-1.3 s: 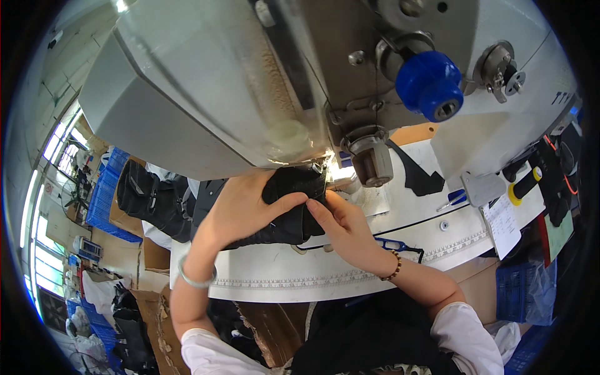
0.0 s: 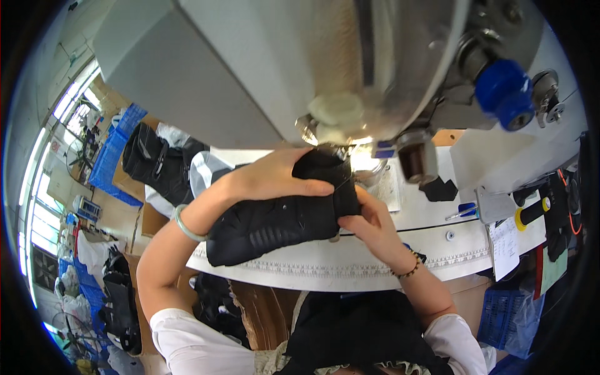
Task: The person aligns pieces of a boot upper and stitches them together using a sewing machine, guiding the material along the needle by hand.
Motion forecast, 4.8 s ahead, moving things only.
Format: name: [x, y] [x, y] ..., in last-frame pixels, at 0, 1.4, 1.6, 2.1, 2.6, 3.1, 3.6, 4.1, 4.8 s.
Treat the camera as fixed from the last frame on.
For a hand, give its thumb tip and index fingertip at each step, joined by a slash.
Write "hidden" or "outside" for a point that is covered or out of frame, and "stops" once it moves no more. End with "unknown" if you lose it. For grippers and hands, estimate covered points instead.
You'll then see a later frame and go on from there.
black boot upper: [279, 214] [277, 202] [276, 199] [275, 199] [281, 224] [280, 223] [278, 222] stops
left hand: [330, 191]/[324, 160] [310, 242]/[328, 191] [308, 240]/[328, 189] [329, 219]/[325, 179] [344, 194]/[336, 175] [345, 186]/[317, 179] [338, 181]/[316, 181] [341, 182]/[333, 168] [333, 174]/[331, 162]
right hand: [339, 218]/[331, 194] [343, 211]/[335, 202] [337, 212]/[329, 201] [338, 206]/[330, 203] [341, 217]/[331, 208] [340, 211]/[335, 209] [340, 203]/[333, 202] [342, 205]/[334, 203] [344, 195]/[342, 209]

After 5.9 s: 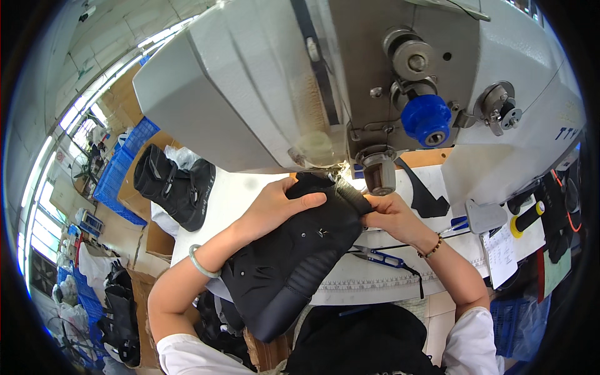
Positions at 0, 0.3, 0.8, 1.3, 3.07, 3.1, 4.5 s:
black boot upper: [292, 251] [313, 264] [322, 264] [324, 262] [280, 248] [280, 248] [267, 216]
left hand: [324, 200]/[314, 199] [329, 202]/[328, 207] [329, 201]/[330, 211] [334, 203]/[332, 205] [313, 177]/[317, 163] [311, 176]/[314, 161] [222, 219]/[202, 210]
right hand: [361, 220]/[346, 213] [374, 210]/[361, 206] [373, 210]/[364, 203] [375, 202]/[368, 193] [361, 216]/[366, 194] [359, 216]/[365, 194] [347, 228]/[339, 214]

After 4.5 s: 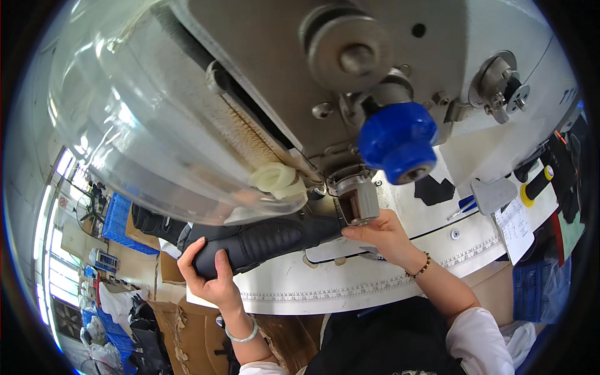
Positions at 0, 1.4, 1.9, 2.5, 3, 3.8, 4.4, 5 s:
black boot upper: [262, 239] [266, 231] [270, 231] [262, 227] [264, 222] [264, 228] [265, 234] [267, 226]
left hand: [219, 249]/[197, 244] [330, 238]/[324, 225] [334, 238]/[329, 226] [332, 238]/[323, 222] [314, 242]/[324, 219] [317, 245]/[327, 221] [320, 244]/[330, 225] [315, 239]/[327, 218]
right hand: [347, 236]/[337, 222] [347, 228]/[337, 220] [350, 236]/[341, 220] [345, 228]/[337, 213] [337, 253]/[332, 235] [343, 229]/[333, 222] [346, 236]/[337, 228] [351, 237]/[338, 223]

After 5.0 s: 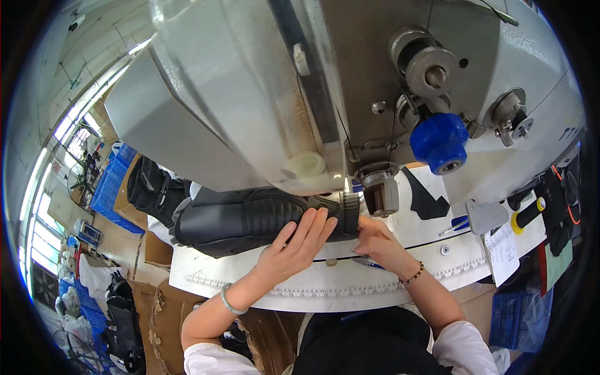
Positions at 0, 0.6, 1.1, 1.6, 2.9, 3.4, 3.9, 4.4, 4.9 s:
black boot upper: [267, 217] [275, 234] [287, 229] [288, 229] [298, 234] [293, 240] [295, 242] [295, 238] [294, 235]
left hand: [312, 236]/[328, 216] [327, 268]/[335, 226] [324, 254]/[327, 221] [330, 251]/[326, 221] [323, 242]/[319, 213] [321, 225]/[321, 216] [326, 224]/[323, 215] [362, 278]/[343, 242] [390, 239]/[376, 244]
right hand: [349, 237]/[337, 223] [359, 249]/[345, 253] [333, 228]/[328, 218] [334, 234]/[337, 229] [341, 234]/[331, 225] [349, 242]/[335, 226] [350, 244]/[335, 225] [348, 235]/[336, 220] [354, 240]/[357, 234]

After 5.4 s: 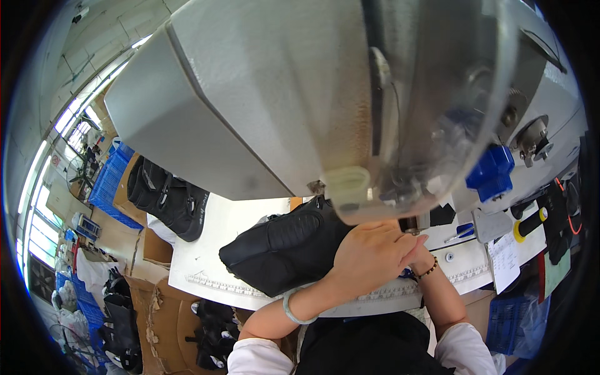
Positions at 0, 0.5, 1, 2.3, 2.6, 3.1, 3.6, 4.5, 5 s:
black boot upper: [298, 244] [300, 246] [304, 241] [306, 246] [310, 245] [308, 247] [310, 246] [308, 243] [301, 242]
left hand: [423, 244]/[400, 250] [426, 237]/[401, 243] [411, 240]/[399, 251] [400, 246]/[397, 250] [408, 241]/[405, 244] [415, 231]/[408, 245] [333, 241]/[335, 218] [329, 227]/[337, 210] [396, 247]/[397, 231]
right hand: [368, 250]/[366, 241] [371, 248]/[368, 237] [367, 252]/[363, 237] [369, 257]/[357, 242] [370, 258]/[365, 248] [377, 250]/[372, 242] [364, 243]/[350, 225] [368, 243]/[356, 235] [370, 243]/[361, 234]

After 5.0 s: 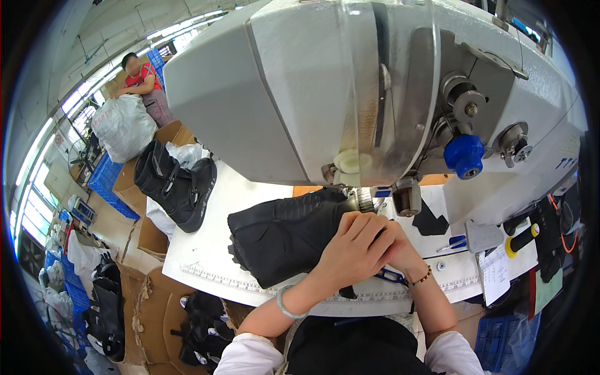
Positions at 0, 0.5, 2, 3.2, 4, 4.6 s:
left hand: [391, 248]/[393, 231] [395, 239]/[386, 248] [389, 246]/[387, 237] [365, 255]/[370, 228] [357, 250]/[374, 224] [361, 248]/[372, 222]
right hand: [367, 243]/[358, 234] [368, 244]/[364, 240] [365, 241]/[358, 234] [363, 246]/[356, 231] [365, 250]/[355, 227] [366, 250]/[357, 220]

